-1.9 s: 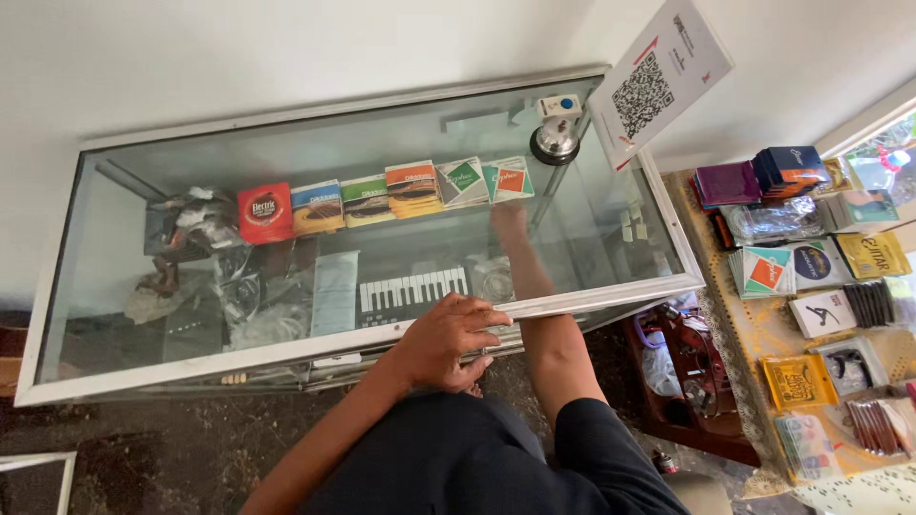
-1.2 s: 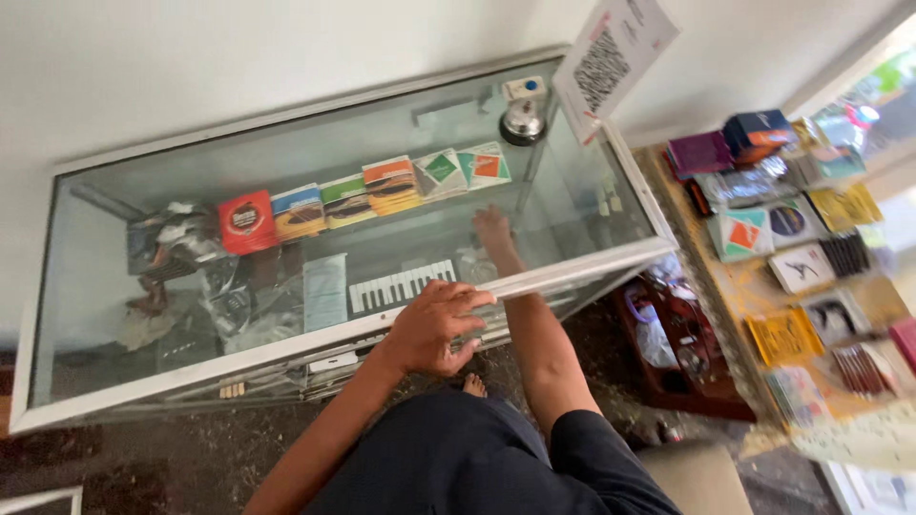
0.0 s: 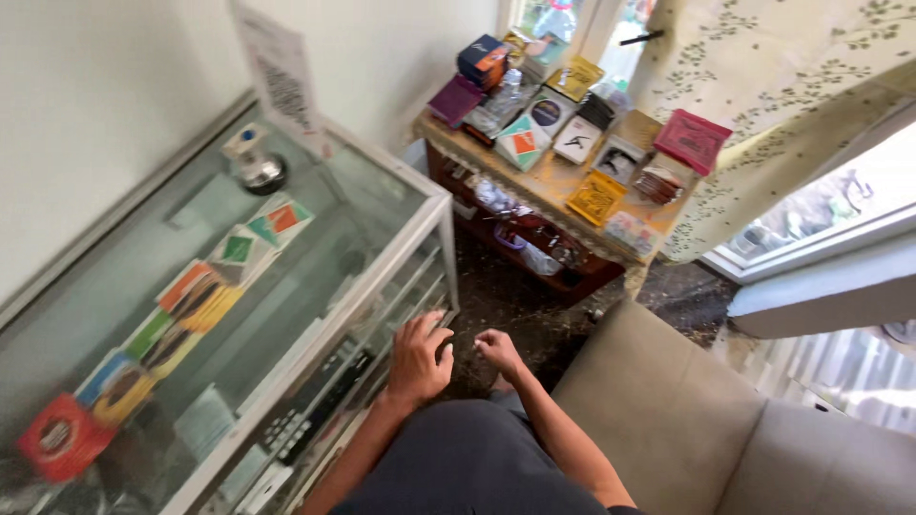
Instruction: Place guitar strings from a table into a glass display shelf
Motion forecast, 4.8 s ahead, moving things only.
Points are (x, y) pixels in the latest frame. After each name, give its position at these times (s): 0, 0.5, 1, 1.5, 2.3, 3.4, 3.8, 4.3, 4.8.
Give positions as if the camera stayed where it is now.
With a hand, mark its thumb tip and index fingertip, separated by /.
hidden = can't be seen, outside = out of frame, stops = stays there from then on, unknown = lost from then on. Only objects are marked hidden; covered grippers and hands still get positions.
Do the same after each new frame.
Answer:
teal and orange guitar string packet: (522, 142) (522, 142) (522, 142) (531, 147) (527, 152) (527, 255) (496, 287) (430, 330) (365, 282)
left hand: (448, 348)/(452, 335) (529, 260)/(531, 248) (532, 174)/(527, 164) (528, 156)/(518, 135) (516, 154)/(511, 147) (512, 265)/(502, 259) (489, 305)/(474, 296) (386, 351)/(388, 332) (344, 366)/(317, 306)
right hand: (475, 341)/(472, 338) (546, 262)/(545, 262) (550, 192)/(552, 195) (532, 171)/(540, 173) (533, 160)/(539, 159) (539, 271)/(538, 271) (508, 305)/(511, 296) (449, 340)/(453, 325) (393, 294)/(400, 278)

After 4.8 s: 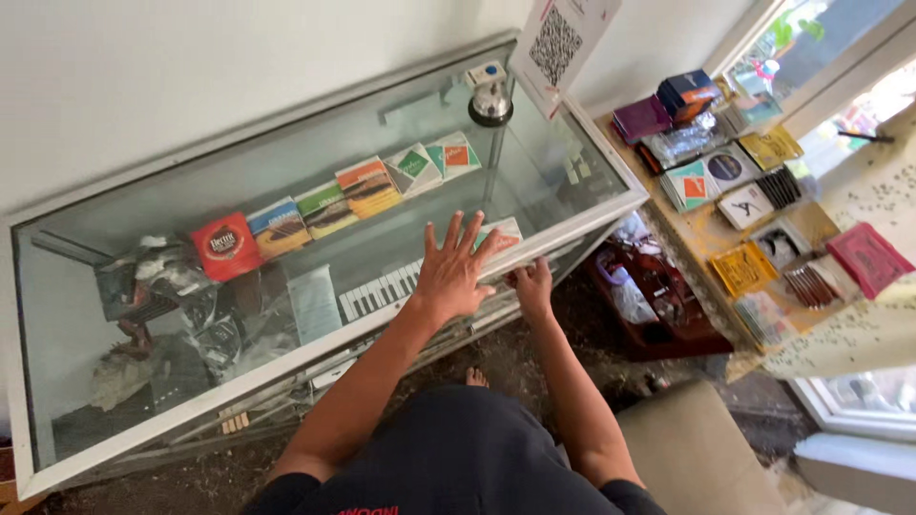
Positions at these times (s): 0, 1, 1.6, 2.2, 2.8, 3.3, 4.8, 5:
teal and orange guitar string packet: (499, 239) (463, 169) (454, 159) stops
left hand: (492, 294)/(497, 233) (513, 271)/(509, 214) (514, 275)/(509, 217) (512, 276)/(508, 217) (509, 276)/(508, 219) (521, 286)/(525, 244) (686, 219)/(681, 210) (688, 205)/(686, 194)
right hand: (517, 262)/(527, 251) (473, 180)/(486, 168) (472, 159)/(472, 167) (456, 171)/(475, 161) (474, 243)/(477, 232) (539, 365)/(541, 360) (695, 241)/(694, 242) (687, 230)/(689, 232)

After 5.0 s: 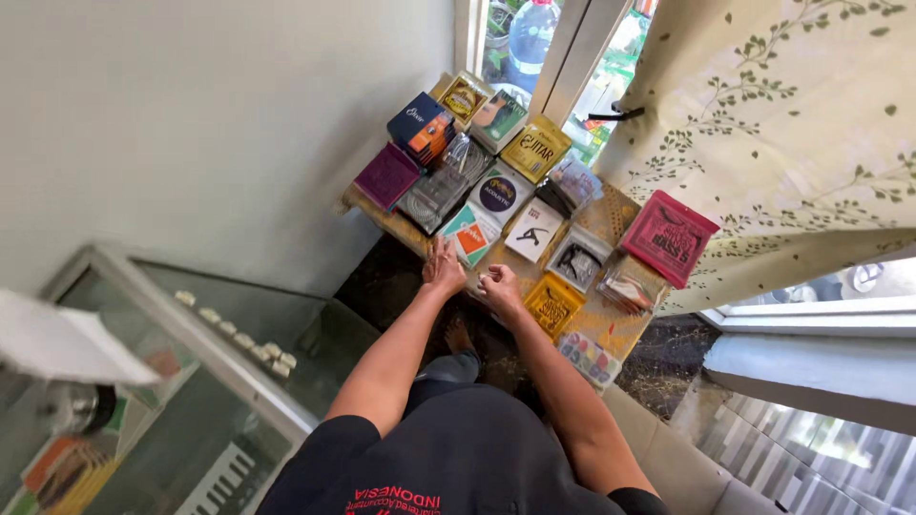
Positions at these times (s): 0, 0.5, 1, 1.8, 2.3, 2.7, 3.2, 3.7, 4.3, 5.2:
teal and orange guitar string packet: (469, 237) (475, 236) (483, 251) (460, 383) (436, 447) (329, 495) (224, 455) (191, 385) (171, 371) (150, 370)
left hand: (457, 265)/(452, 248) (461, 244)/(457, 232) (466, 241)/(458, 241) (455, 392)/(443, 394) outside outside outside outside outside outside
right hand: (480, 274)/(489, 267) (477, 258)/(487, 254) (486, 266)/(495, 263) (472, 395)/(475, 395) (437, 442)/(438, 443) (352, 494)/(354, 495) (266, 456)/(270, 460) (214, 390)/(216, 386) (201, 375)/(199, 376) (167, 389)/(182, 363)

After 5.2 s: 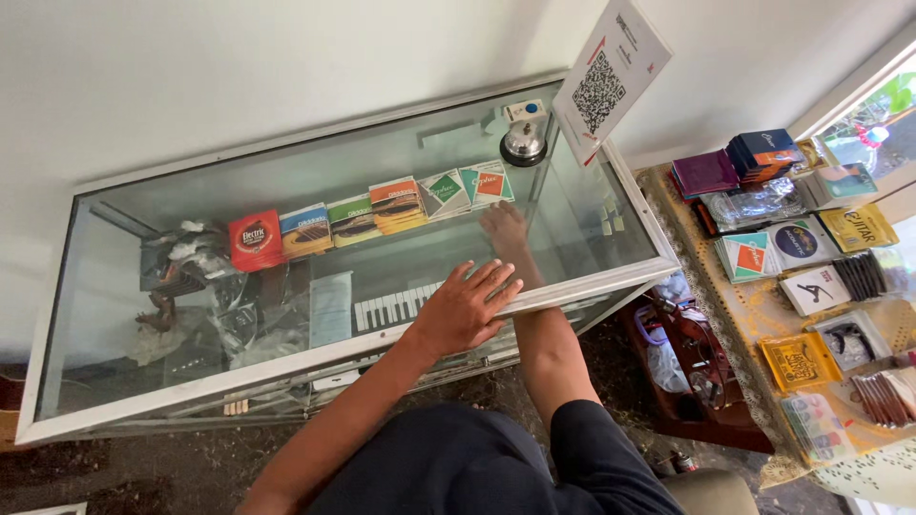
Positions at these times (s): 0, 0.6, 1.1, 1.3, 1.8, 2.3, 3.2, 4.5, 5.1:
teal and orange guitar string packet: (750, 257) (750, 257) (750, 257) (750, 257) (750, 257) (750, 257) (746, 262) (770, 289) (675, 383)
left hand: (501, 322)/(519, 283) (500, 329)/(521, 291) (499, 335)/(518, 296) (501, 335)/(517, 295) (587, 373)/(604, 348) (687, 395)/(689, 381) (731, 268)/(726, 245) (738, 292)/(722, 289) (646, 377)/(636, 375)
right hand: (492, 205)/(498, 200) (486, 246)/(486, 245) (519, 407)/(519, 405) (548, 437)/(549, 437) (583, 424)/(582, 421) (692, 403)/(690, 401) (738, 298)/(750, 294) (784, 300)/(785, 302) (693, 405)/(693, 397)

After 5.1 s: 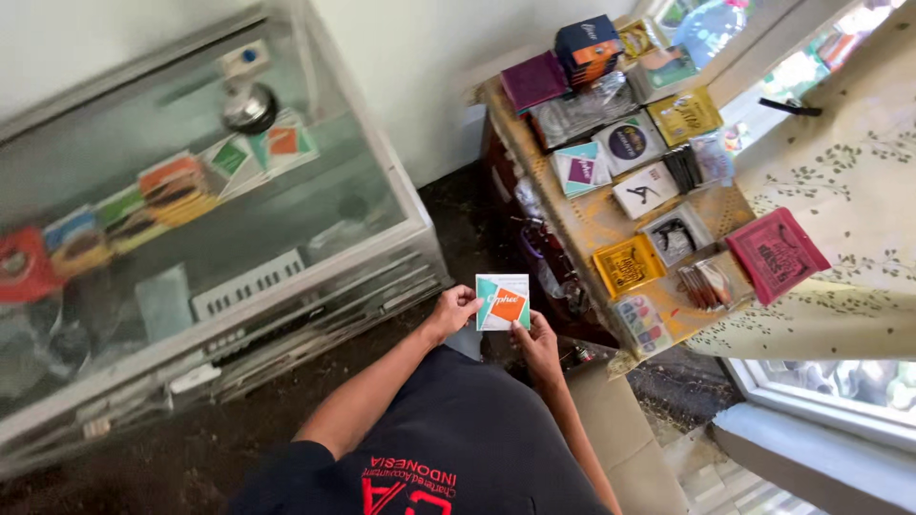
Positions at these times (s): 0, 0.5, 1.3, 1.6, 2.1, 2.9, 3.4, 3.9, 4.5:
teal and orange guitar string packet: (504, 302) (447, 312) (353, 293) (355, 227) (326, 165) (288, 140) (279, 133) stops
left hand: (484, 300)/(478, 298) (428, 314)/(424, 313) (248, 335)/(240, 296) (252, 330)/(244, 279) (255, 309)/(250, 264) (250, 309)/(246, 264) stops
right hand: (514, 321)/(517, 313) (447, 335)/(450, 332) (358, 309)/(360, 313) (361, 251)/(366, 246) (336, 186)/(334, 192) (295, 162)/(310, 155) (292, 152)/(291, 165) (274, 175)/(282, 166) (291, 233)/(295, 229)

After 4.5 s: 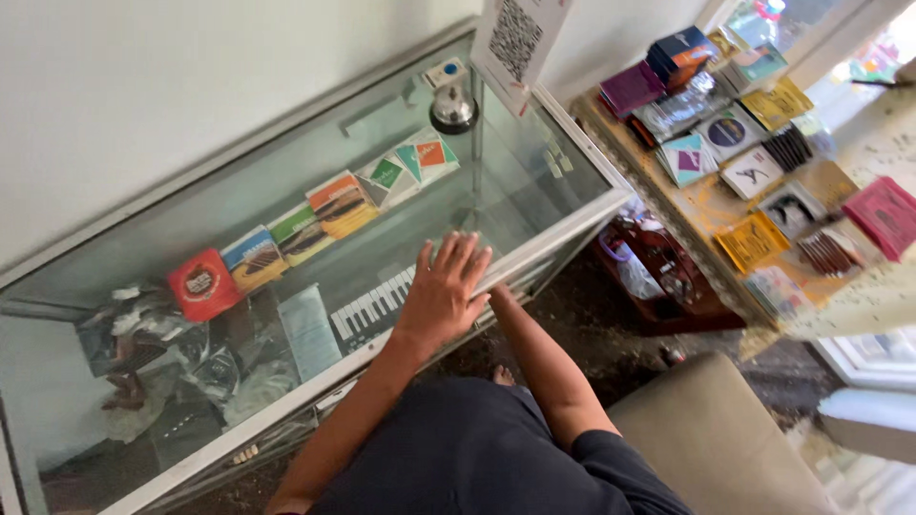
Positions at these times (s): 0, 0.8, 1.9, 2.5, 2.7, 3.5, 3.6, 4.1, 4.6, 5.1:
teal and purple guitar string packet: (687, 160) (687, 160) (687, 160) (687, 160) (688, 164) (687, 166) (688, 166) (705, 176) (687, 268) (649, 336)
left hand: (487, 296)/(489, 251) (540, 305)/(545, 279) (689, 237)/(686, 221) (675, 182)/(686, 164) (666, 179)/(682, 160) (673, 185)/(683, 158) (678, 183)/(682, 155) (695, 160)/(681, 165) (661, 251)/(660, 253) (621, 328)/(616, 325)
right hand: (454, 240)/(449, 239) (560, 392)/(560, 389) (679, 288)/(672, 287) (684, 211)/(681, 212) (676, 200)/(679, 203) (679, 187)/(682, 195) (681, 188)/(681, 197) (710, 186)/(707, 194) (714, 269)/(705, 277) (670, 340)/(669, 343)

